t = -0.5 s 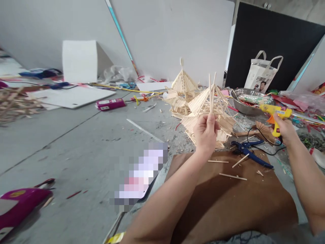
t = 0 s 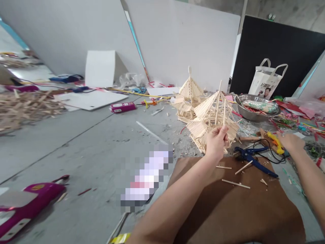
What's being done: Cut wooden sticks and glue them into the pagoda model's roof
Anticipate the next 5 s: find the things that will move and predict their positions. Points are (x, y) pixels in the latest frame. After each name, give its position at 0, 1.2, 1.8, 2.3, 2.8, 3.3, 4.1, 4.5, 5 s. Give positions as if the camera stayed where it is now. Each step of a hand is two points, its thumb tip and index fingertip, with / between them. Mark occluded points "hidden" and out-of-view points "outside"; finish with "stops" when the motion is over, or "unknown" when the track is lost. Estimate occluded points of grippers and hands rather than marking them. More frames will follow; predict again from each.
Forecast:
yellow hot glue gun: (275, 142) hidden hidden (276, 143) (278, 139) (293, 120) (278, 130) stops
thin wooden stick: (224, 114) (220, 112) (220, 112) (226, 115) (233, 118) (236, 121) (243, 124) stops
left hand: (229, 125)/(228, 132) (223, 122)/(222, 130) (223, 122)/(221, 131) (232, 128)/(229, 135) (234, 133)/(231, 139) (235, 135)/(232, 142) (239, 139)/(236, 145) stops
right hand: (276, 132)/(282, 139) (216, 102)/(223, 106) (218, 101)/(225, 108) (277, 135)/(280, 140) (280, 141)/(281, 142) (286, 130)/(283, 124) (267, 140)/(268, 142) stops

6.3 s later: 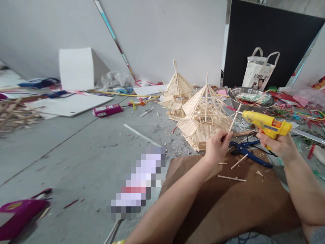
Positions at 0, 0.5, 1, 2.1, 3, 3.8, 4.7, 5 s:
yellow hot glue gun: (267, 125) (277, 116) hidden hidden hidden hidden hidden hidden
thin wooden stick: (235, 119) (225, 114) (213, 110) (210, 109) stops
left hand: (231, 134)/(228, 140) (226, 129)/(225, 137) (217, 121)/(219, 127) (213, 120)/(215, 128) (212, 119)/(213, 127) (210, 117)/(211, 125) stops
right hand: (258, 136)/(260, 137) (269, 125)/(268, 127) unknown

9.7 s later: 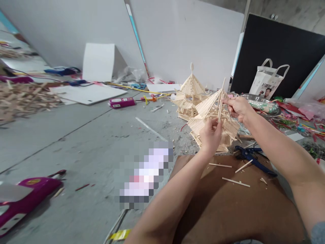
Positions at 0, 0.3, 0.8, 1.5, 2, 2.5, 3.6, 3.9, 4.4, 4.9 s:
left hand: (221, 122)/(218, 121) (221, 123)/(218, 121) (221, 123)/(218, 122) (221, 123)/(217, 116) (221, 123)/(217, 116) (220, 123)/(218, 118) (220, 121)/(218, 116) stops
right hand: (219, 100)/(228, 105) (222, 98)/(228, 104) (221, 98)/(225, 102) (226, 94)/(231, 94) (220, 95)/(223, 94) (220, 109)/(223, 93) (222, 102)/(227, 105) (221, 99)/(222, 103) (221, 99)/(222, 102) (220, 98)/(222, 107)

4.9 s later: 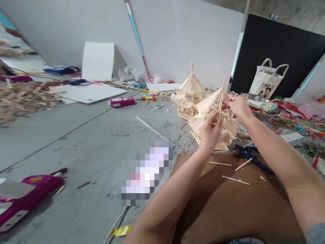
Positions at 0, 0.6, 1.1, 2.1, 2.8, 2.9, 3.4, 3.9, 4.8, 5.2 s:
left hand: (221, 120)/(219, 113) (219, 119)/(218, 110) (219, 94)/(215, 88) (225, 94)/(224, 91) (224, 94)/(224, 91) (225, 94)/(224, 91) (225, 93)/(225, 91) (219, 118)/(214, 113) (219, 114)/(217, 119) (221, 120)/(219, 113)
right hand: (220, 97)/(222, 106) (219, 97)/(223, 103) (219, 101)/(223, 107) (221, 114)/(223, 110) (218, 115)/(224, 110) (219, 114)/(224, 110) (218, 113)/(223, 110) stops

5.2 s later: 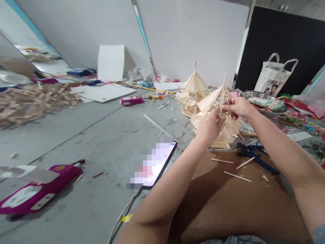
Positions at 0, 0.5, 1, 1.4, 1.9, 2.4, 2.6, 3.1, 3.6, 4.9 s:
right hand: (219, 108)/(223, 107) (224, 108)/(228, 105) (226, 98)/(231, 97) (222, 100)/(226, 106) (220, 99)/(224, 101) (220, 99)/(225, 104) (219, 99)/(224, 104) (218, 99)/(224, 105) (219, 99)/(224, 105) (235, 104)/(236, 105)

